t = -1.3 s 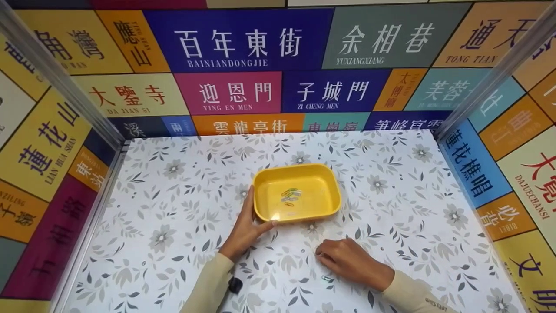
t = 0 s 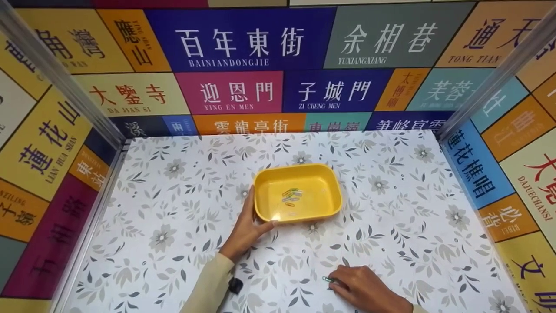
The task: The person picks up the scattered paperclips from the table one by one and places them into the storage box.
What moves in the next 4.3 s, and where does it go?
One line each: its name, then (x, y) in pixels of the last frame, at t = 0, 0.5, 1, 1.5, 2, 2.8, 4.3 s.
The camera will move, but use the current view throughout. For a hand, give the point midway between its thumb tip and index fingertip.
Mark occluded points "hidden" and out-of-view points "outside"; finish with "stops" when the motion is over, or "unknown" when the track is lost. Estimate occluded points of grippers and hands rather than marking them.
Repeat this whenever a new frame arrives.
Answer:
green paperclip: (328, 279) (327, 279) (327, 279) (327, 280) (327, 278) (329, 268) (324, 234)
right hand: (333, 280) (334, 278) (335, 277) (337, 279) (336, 276) (337, 265) (335, 231)

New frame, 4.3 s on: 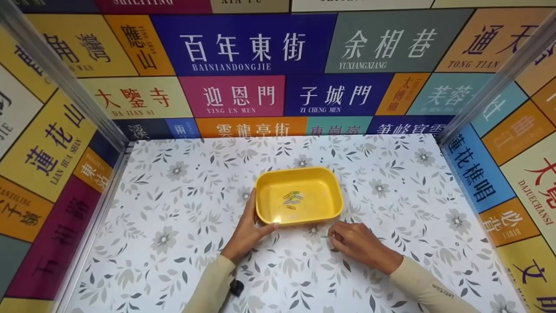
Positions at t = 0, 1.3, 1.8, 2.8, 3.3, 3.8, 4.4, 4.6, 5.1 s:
green paperclip: (325, 237) (317, 215) (315, 210) (303, 201) (295, 197) hidden hidden hidden hidden
right hand: (335, 234) (328, 212) (326, 207) (314, 197) (305, 193) (296, 191) (289, 192) (288, 192) (284, 194)

